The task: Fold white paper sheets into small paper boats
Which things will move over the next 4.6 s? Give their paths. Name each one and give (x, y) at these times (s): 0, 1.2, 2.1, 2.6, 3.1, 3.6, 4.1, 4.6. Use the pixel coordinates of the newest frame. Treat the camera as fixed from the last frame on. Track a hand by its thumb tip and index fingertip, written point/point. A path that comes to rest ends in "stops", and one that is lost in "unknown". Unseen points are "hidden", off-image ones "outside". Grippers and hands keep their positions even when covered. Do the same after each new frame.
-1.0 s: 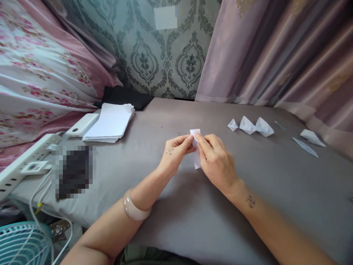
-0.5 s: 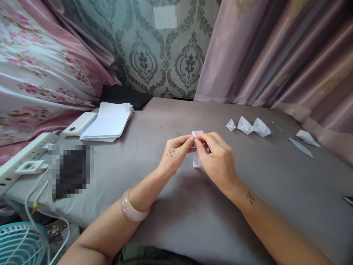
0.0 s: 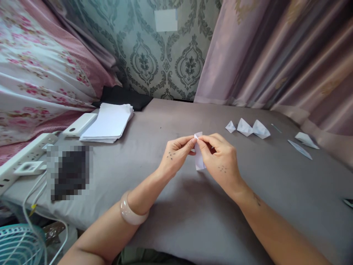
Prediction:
folded white paper: (199, 152) (196, 163) (189, 165) (191, 164) (192, 164) (199, 159) (203, 157) (195, 154)
left hand: (199, 140)/(203, 137) (196, 139)/(196, 140) (191, 140)/(193, 142) (195, 138)/(192, 143) (197, 141)/(193, 145) (198, 143)/(198, 145) (202, 152)/(202, 149) (196, 156)/(198, 153)
right hand: (201, 141)/(196, 142) (193, 144)/(193, 142) (199, 152)/(188, 140) (197, 139)/(195, 148) (192, 146)/(194, 149) (201, 142)/(202, 143) (206, 140)/(205, 143) (197, 144)/(195, 140)

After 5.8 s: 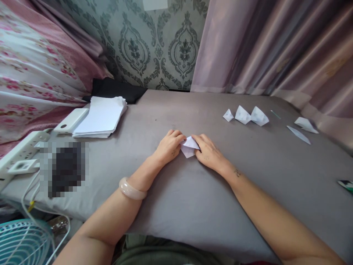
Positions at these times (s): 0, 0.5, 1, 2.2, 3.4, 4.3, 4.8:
left hand: (177, 144)/(187, 142) (178, 147)/(186, 150) (185, 149)/(186, 149) (184, 154)/(184, 149) (181, 145)/(178, 148) stops
right hand: (198, 149)/(191, 138) (200, 150)/(191, 140) (192, 148)/(191, 141) (194, 150)/(188, 152) (196, 148)/(200, 154) stops

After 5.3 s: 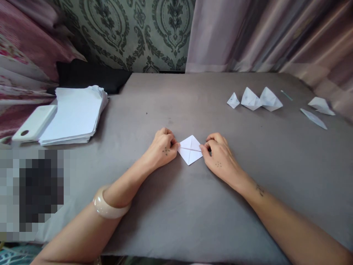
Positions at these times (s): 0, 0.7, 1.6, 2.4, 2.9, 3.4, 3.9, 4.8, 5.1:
folded white paper: (190, 149) (193, 150) (186, 149) (194, 142) (193, 144) (190, 147) (188, 144) stops
left hand: (177, 145)/(176, 148) (184, 150)/(190, 150) (168, 149)/(175, 151) (193, 144)/(186, 136) (182, 147)/(187, 145) (183, 155)/(184, 153) (178, 148)/(176, 152) (178, 148)/(174, 151) (178, 151)/(190, 147)
right hand: (202, 146)/(204, 152) (208, 145)/(206, 143) (188, 154)/(187, 149) (200, 143)/(203, 136) (202, 144)/(194, 137) (199, 153)/(193, 151) (198, 144)/(202, 149) (196, 143)/(202, 148) (198, 144)/(206, 144)

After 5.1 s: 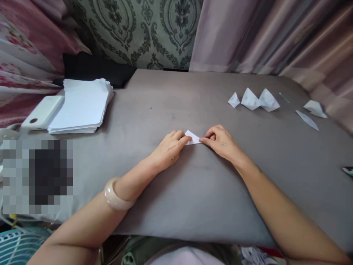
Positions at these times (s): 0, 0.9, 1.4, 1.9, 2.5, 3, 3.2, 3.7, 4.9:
folded white paper: (191, 138) (186, 140) (189, 137) (194, 141) (196, 144) (195, 141) (193, 138) (195, 135) (201, 143)
left hand: (180, 144)/(192, 141) (164, 158)/(174, 159) (185, 142)/(182, 142) (192, 144)/(187, 136) (198, 145)/(195, 145) (194, 142)/(187, 139) (194, 140)/(186, 138) (195, 139)/(189, 134) (200, 145)/(200, 146)
right hand: (200, 139)/(207, 139) (192, 151)/(187, 142) (191, 141)/(190, 135) (196, 145)/(198, 143) (199, 146)/(199, 146) (204, 138)/(208, 134) (201, 141)/(200, 137) (200, 141)/(201, 135) (205, 140)/(198, 149)

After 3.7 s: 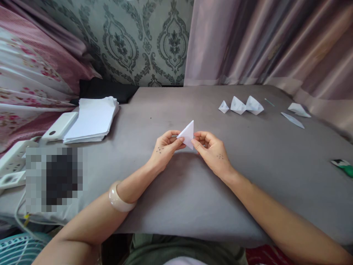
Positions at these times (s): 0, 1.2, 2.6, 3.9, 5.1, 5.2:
folded white paper: (188, 135) (192, 141) (187, 135) (186, 141) (187, 136) (187, 136)
left hand: (187, 138)/(182, 136) (190, 142)/(193, 144) (187, 135)/(182, 129) (185, 134)/(185, 134) stops
right hand: (192, 140)/(194, 136) (195, 138)/(191, 147) (191, 136)/(194, 136) (191, 137)/(187, 143) (195, 137)/(197, 138) (195, 136)/(197, 137)

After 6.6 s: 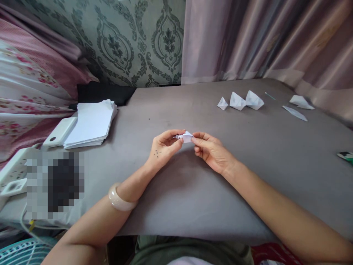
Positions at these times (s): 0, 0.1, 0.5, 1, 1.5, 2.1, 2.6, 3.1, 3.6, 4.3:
folded white paper: (186, 137) (186, 137) (187, 137) (187, 141) (185, 141) (187, 136) (184, 136) (185, 141) (186, 140) (188, 145)
left hand: (186, 140)/(187, 133) (187, 142)/(187, 133) (184, 139)/(186, 133) (186, 139)/(184, 135) (183, 138)/(180, 137) (182, 139)/(182, 135) (183, 140)/(181, 140) (184, 140)/(183, 139) (184, 140)/(183, 134) (187, 140)/(185, 142)
right hand: (192, 139)/(195, 136) (191, 141)/(193, 135) (191, 140)/(192, 136) (188, 143)/(192, 141) (191, 141)/(190, 143) (190, 140)/(189, 138) (187, 142)/(187, 142) (188, 142)/(193, 133) (190, 140)/(190, 136) (190, 140)/(187, 137)

